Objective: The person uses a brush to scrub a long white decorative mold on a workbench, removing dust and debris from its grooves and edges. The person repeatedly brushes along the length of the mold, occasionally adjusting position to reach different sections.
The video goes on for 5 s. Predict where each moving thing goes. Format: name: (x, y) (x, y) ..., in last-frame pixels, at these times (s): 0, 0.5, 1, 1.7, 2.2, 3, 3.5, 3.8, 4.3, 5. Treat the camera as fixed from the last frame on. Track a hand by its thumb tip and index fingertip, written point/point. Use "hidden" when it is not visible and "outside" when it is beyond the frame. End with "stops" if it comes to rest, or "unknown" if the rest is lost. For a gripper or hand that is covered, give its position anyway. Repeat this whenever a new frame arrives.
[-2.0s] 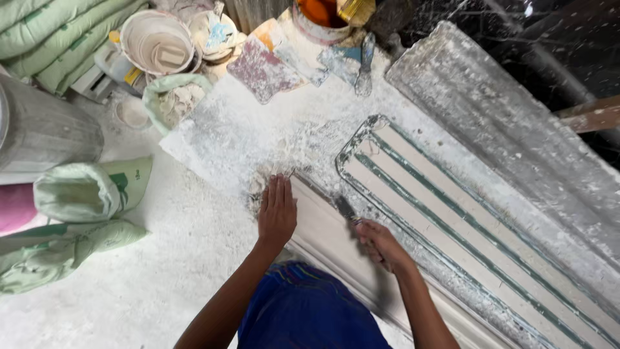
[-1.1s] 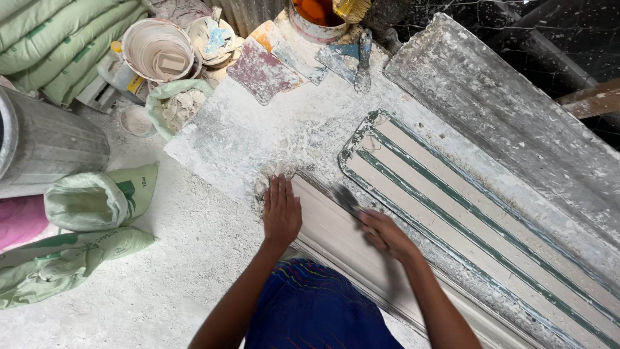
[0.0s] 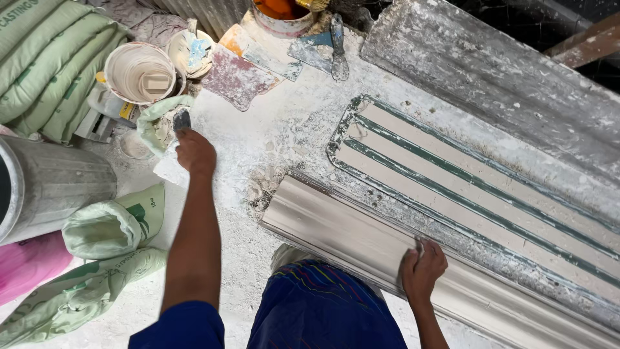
small dark-handled scraper brush: (184, 131) (325, 182) (356, 196) (358, 205) (388, 232) (400, 227) (406, 227) (344, 192) (447, 241) (461, 248)
left hand: (198, 139)/(183, 132) (317, 193)/(323, 178) (351, 200)/(356, 190) (337, 205)/(349, 199) (377, 237)/(377, 224) (387, 227)/(392, 227) (391, 228)/(390, 223) (336, 195)/(335, 186) (431, 244)/(425, 240) (450, 249)/(439, 245)
right hand: (411, 250)/(423, 237) (415, 249)/(422, 237) (470, 272)/(480, 263) (470, 271)/(476, 264) (463, 274)/(470, 266) (482, 285)/(486, 273) (476, 281)/(484, 270) (475, 280)/(502, 283) (471, 278)/(496, 283) (464, 276)/(491, 282)

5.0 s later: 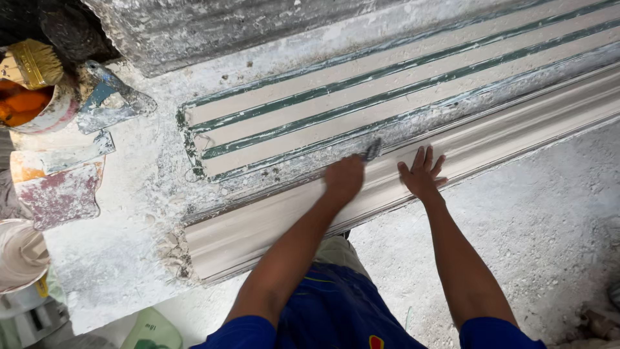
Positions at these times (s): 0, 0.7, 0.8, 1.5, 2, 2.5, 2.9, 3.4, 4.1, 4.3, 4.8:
small dark-handled scraper brush: (365, 156) (356, 170) (351, 172) (351, 174) (420, 147) (344, 160) (338, 170) (436, 136) (457, 130) (407, 151) (415, 148)
left hand: (359, 166)/(352, 169) (350, 182)/(357, 169) (347, 187)/(354, 174) (347, 184)/(351, 176) (417, 157)/(412, 150) (343, 166)/(341, 155) (338, 188)/(331, 163) (432, 142)/(429, 131) (445, 137)/(454, 125) (389, 166)/(406, 151) (406, 156)/(406, 153)
right hand: (398, 166)/(421, 150) (394, 171)/(422, 151) (394, 172)/(421, 151) (398, 173)/(432, 151) (406, 169)/(441, 150) (479, 142)/(497, 126) (480, 144)/(498, 127) (480, 145)/(497, 129) (482, 146)/(499, 129) (482, 146)/(501, 129) (487, 146)/(505, 129)

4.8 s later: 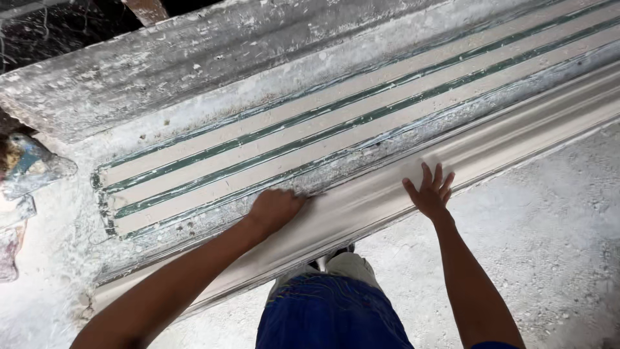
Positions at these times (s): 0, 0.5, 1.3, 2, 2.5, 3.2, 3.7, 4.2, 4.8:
small dark-handled scraper brush: (304, 197) (310, 197) (317, 184) (322, 174) (328, 170) (331, 175) (341, 170) (341, 173) (347, 177)
left hand: (294, 206)/(297, 201) (291, 214)/(309, 197) (309, 187)/(314, 174) (316, 182)/(317, 171) (324, 176)/(325, 170) (321, 177)/(329, 168) (332, 175)/(343, 161) (330, 187)/(334, 174) (331, 192)/(340, 176)
right hand: (404, 181)/(425, 161) (411, 176)/(425, 163) (424, 163)/(441, 155) (423, 164)/(441, 154) (423, 163)/(439, 153) (424, 161)/(440, 151) (427, 162)/(443, 153) (427, 165)/(443, 154) (425, 168)/(442, 158)

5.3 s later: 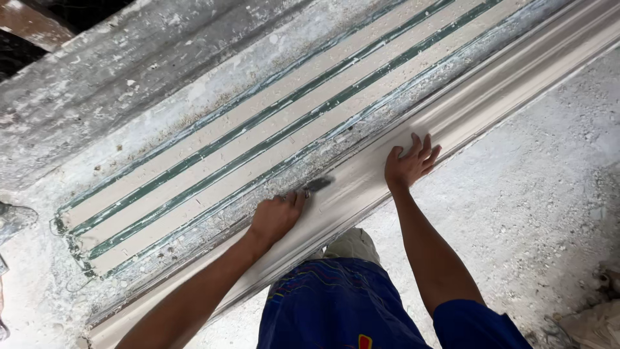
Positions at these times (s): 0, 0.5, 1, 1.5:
small dark-handled scraper brush: (307, 189) (297, 197) (276, 203) (284, 202)
left hand: (290, 208)/(296, 193) (286, 208)/(297, 191) (266, 215)/(270, 202) (270, 221)/(277, 201)

